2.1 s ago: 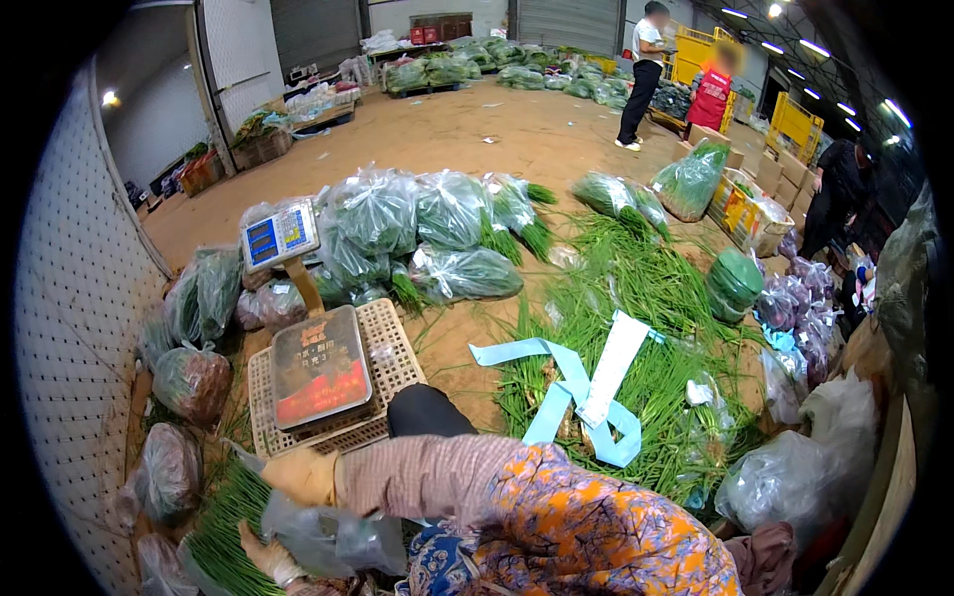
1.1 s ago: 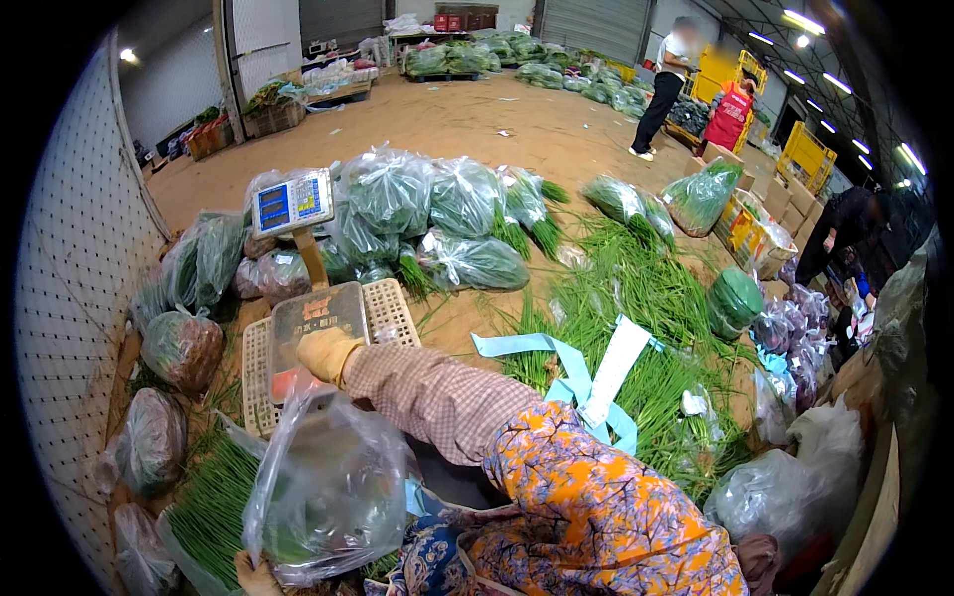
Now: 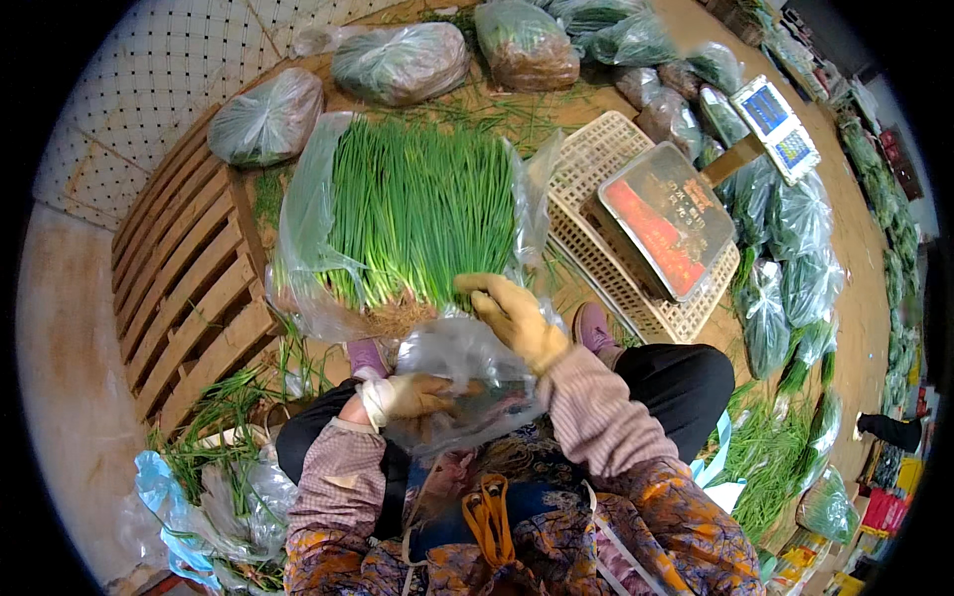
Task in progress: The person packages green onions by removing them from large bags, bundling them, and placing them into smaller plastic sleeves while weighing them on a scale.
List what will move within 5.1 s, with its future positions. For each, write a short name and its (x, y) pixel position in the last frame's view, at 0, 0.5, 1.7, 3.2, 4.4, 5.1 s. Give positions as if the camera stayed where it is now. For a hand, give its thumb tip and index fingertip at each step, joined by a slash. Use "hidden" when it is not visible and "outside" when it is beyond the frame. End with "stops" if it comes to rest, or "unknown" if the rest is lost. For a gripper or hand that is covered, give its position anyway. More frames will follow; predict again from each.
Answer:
clear plastic bag: (459, 380) (444, 379) (467, 377) (525, 400) (534, 396) (537, 403)
bunch of green onions: hidden (482, 248) (483, 229) (470, 287) (469, 298) (488, 309)
left hand: (455, 404)/(469, 387) (461, 411)/(478, 403) (438, 312)/(443, 304) (489, 393)/(505, 361) (470, 402)/(498, 383) (484, 410)/(504, 391)
right hand: (470, 297)/(459, 290) (473, 318)/(480, 307) (522, 275)/(500, 266) (502, 326)/(501, 312) (619, 260)/(629, 240) (589, 299)/(573, 275)

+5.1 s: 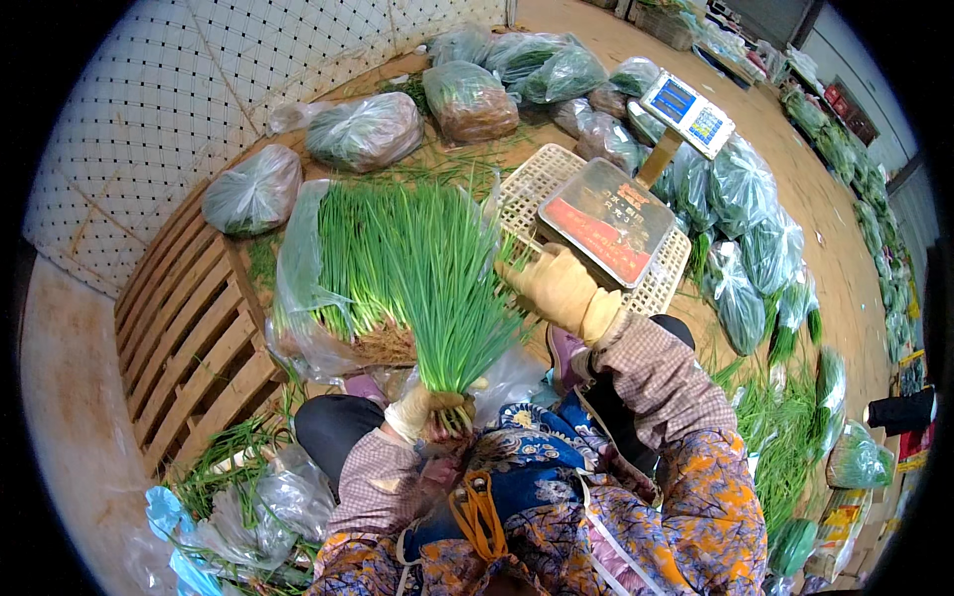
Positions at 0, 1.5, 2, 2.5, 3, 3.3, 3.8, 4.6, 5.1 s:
clear plastic bag: (507, 384) (508, 386) (515, 385) (516, 395) (408, 388) (412, 386) (417, 385) (537, 394) (516, 384)
bunch of green onions: (452, 310) (454, 315) (461, 316) (468, 326) (479, 334) (489, 339) (493, 344) (489, 334) (467, 313)
left hand: (460, 393)/(477, 380) (442, 416)/(469, 394) (443, 414)/(472, 392) (459, 422)/(481, 394) (465, 428)/(485, 397) (472, 431)/(485, 402) (472, 438)/(493, 407) (465, 429)/(487, 393) (457, 401)/(477, 383)
right hand: (529, 284)/(512, 267) (554, 293)/(548, 261) (575, 252)/(574, 242) (525, 309)/(524, 290) (593, 241)/(583, 216) (544, 233)/(533, 213) (521, 251)/(522, 244) (562, 277)/(558, 267) (608, 260)/(615, 238)

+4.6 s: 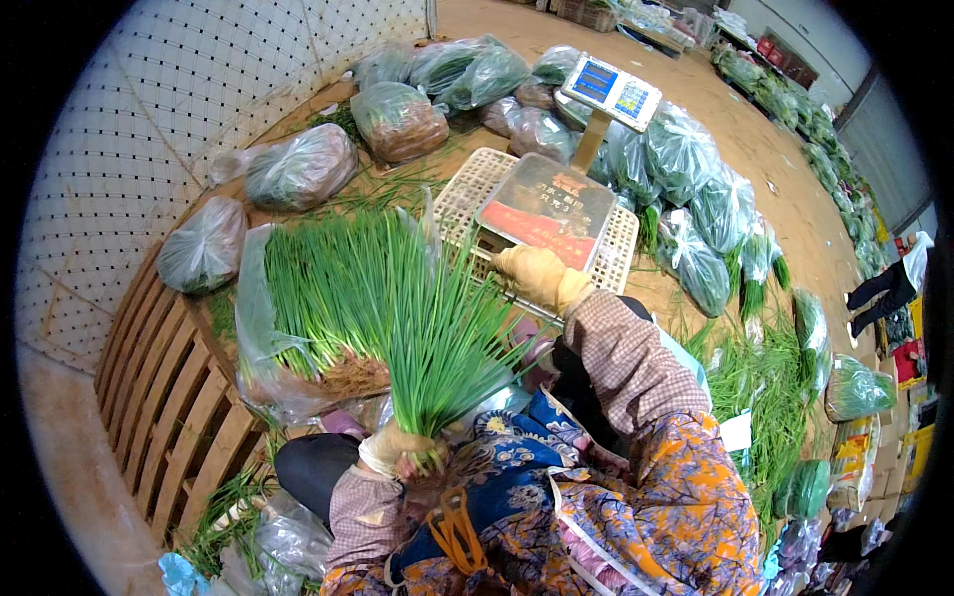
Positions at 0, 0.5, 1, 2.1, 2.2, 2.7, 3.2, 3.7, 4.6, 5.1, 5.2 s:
clear plastic bag: (499, 399) (476, 394) (458, 371) (411, 381) (389, 403) (399, 395) (372, 386) (379, 381) (441, 414) (425, 398) (435, 404)
bunch of green onions: (440, 350) (414, 334) (398, 312) (336, 375) (404, 409) (430, 387) (410, 379) (392, 371) (453, 409) (441, 389) (449, 396)
bunch of green onions: hidden hidden hidden hidden hidden hidden (405, 295) (410, 290) (403, 305) (414, 277) (389, 285)
left hand: (434, 447)/(450, 408) (420, 421)/(438, 400) (393, 375)/(416, 377) (267, 360)/(274, 327) (254, 390)/(261, 366) (371, 415)/(385, 421) (389, 417)/(407, 418) (392, 419)/(412, 415) (405, 353)/(394, 349) (380, 352)/(395, 340) (410, 352)/(417, 341)
right hand: (503, 280)/(497, 270) (547, 253)/(552, 229) (418, 417)/(409, 378) (408, 397)/(397, 365) (441, 388)/(434, 383) (410, 345)/(404, 343) (382, 366)/(405, 355) (400, 354)/(412, 345) (416, 335)/(413, 345) (441, 311)/(432, 312) (428, 327)/(421, 328)

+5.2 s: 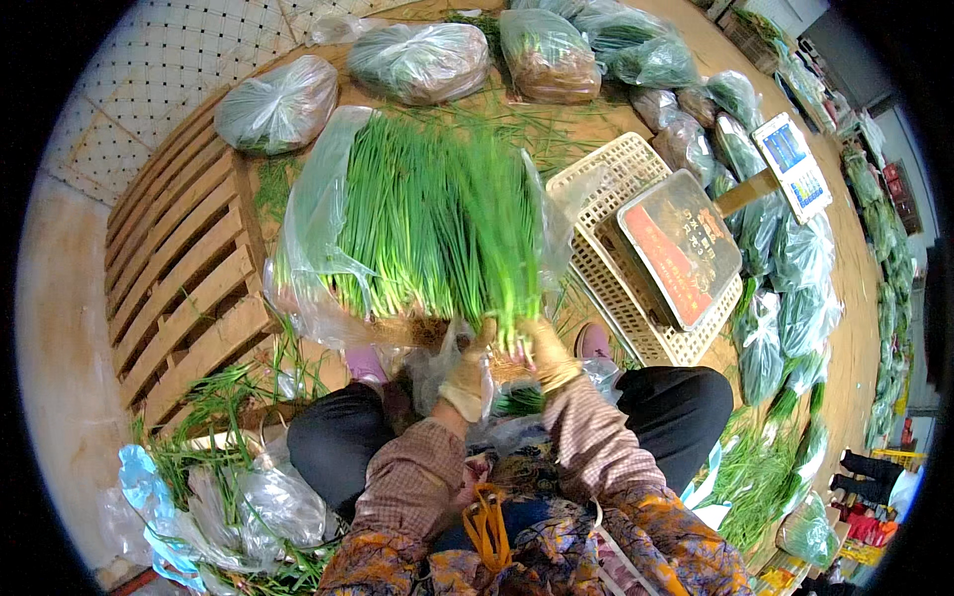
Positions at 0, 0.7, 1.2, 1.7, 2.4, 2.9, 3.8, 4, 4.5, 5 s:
clear plastic bag: (499, 402) (502, 399) (506, 398) (510, 401) (514, 405) (516, 402) (520, 403) (515, 404) (494, 411) (489, 410)
bunch of green onions: (501, 246) (481, 267) (489, 263) (494, 266) (497, 261) (486, 270) (516, 263) (509, 262) (496, 266) (506, 276)
left hand: (498, 336)/(506, 322) (486, 344)/(497, 346) (489, 354)/(497, 354) (491, 358)/(495, 356) (486, 354)/(496, 358) (464, 346)/(475, 348) (498, 360)/(510, 357) (492, 362)/(501, 365) (467, 352)/(474, 347) (460, 370)/(467, 350)
right hand: (527, 314)/(514, 307) (533, 276)/(536, 281) (520, 293)/(517, 272) (543, 280)/(540, 262) (514, 300)/(515, 285) (570, 279)/(580, 275) (532, 281)/(538, 284) (526, 291)/(526, 290) (490, 334)/(483, 315) (521, 279)/(527, 272)

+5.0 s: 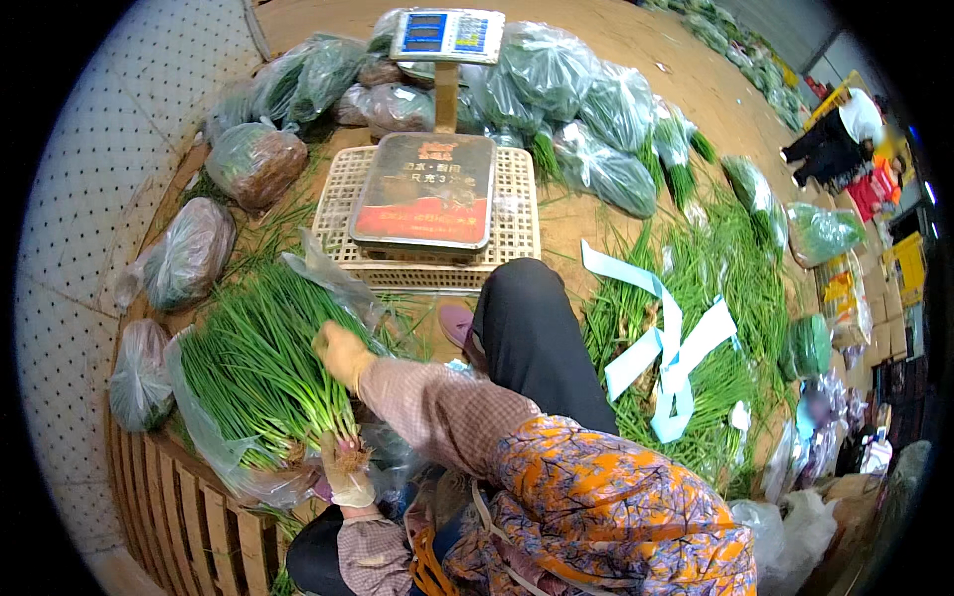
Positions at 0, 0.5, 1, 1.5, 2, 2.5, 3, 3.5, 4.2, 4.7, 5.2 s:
clear plastic bag: (391, 454) (401, 436) (368, 461) (375, 452) (385, 443) (386, 446) (397, 442) (401, 430) (401, 437) stops
bunch of green onions: (306, 365) (360, 321) (343, 343) (315, 370) (310, 367) (304, 382) (309, 376) (319, 370) (309, 379) (298, 377) (301, 376)
left hand: (339, 449)/(336, 431) (392, 420)/(368, 411) (337, 426)/(335, 413) (386, 403)/(386, 397) (383, 406)/(364, 408) (358, 409)/(373, 402) (379, 406)/(365, 402) (378, 409)/(368, 400) (366, 417)/(357, 408) (357, 417)/(350, 411) (338, 429)/(355, 407)
right hand: (321, 354)/(322, 345) (344, 394)/(349, 392) (362, 381)/(355, 385) (355, 383)/(361, 360) (345, 394)/(353, 378) (344, 397)/(356, 387) (350, 402)/(362, 387) (352, 343)/(361, 347) (341, 383)/(344, 379) (333, 410)/(341, 409) (338, 411)/(345, 397)

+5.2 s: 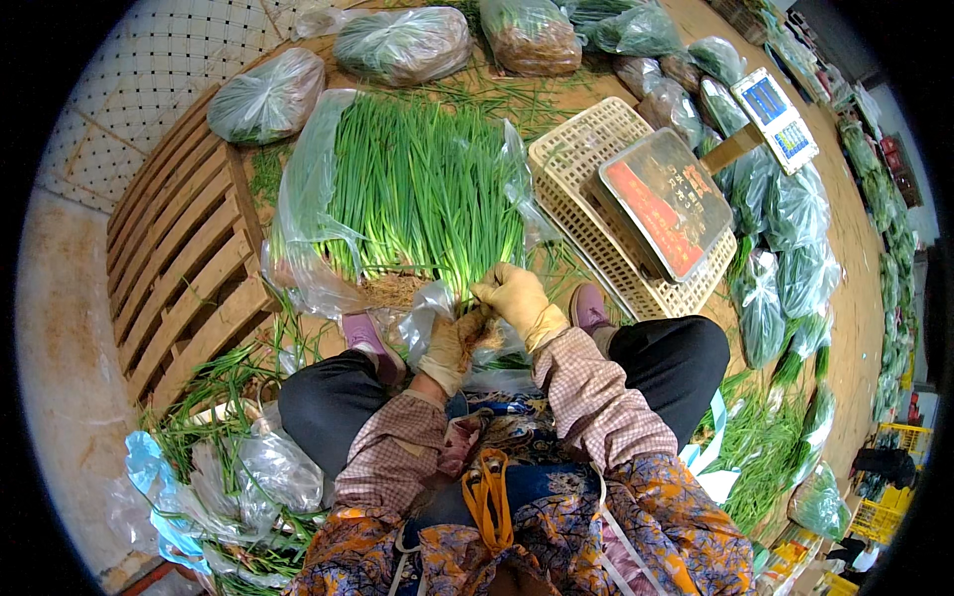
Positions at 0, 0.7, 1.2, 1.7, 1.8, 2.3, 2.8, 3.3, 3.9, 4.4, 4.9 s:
clear plastic bag: (492, 355) (494, 353) (494, 357) (500, 351) (487, 354) (455, 344) (499, 355) (492, 357) (508, 352) stops
bunch of green onions: (507, 362) (507, 360) (508, 361) (506, 360) (510, 362) (520, 365) (529, 367) (514, 366) stops
bunch of green onions: (467, 231) (471, 232) (472, 233) (473, 231) (487, 233) (499, 241) (488, 222) (465, 217) (489, 216) (500, 220) (508, 228)
left hand: (451, 301)/(480, 297) (474, 309)/(481, 298) (469, 308)/(477, 296) (487, 310)/(486, 300) (497, 316)/(492, 300) (489, 308)/(497, 306) (513, 321)/(509, 306) (503, 318)/(495, 306) (506, 332)/(497, 327) (508, 335)/(497, 327) (493, 339)/(505, 328)
right hand: (475, 291)/(487, 284) (475, 272)/(485, 274) (475, 274)/(482, 279) (516, 265)/(519, 266) (485, 287)/(499, 281) (503, 306)/(496, 312) (519, 302)/(535, 303) (485, 282)/(488, 287) (538, 174)/(524, 174) (520, 215)/(533, 214) (592, 159)/(607, 156)

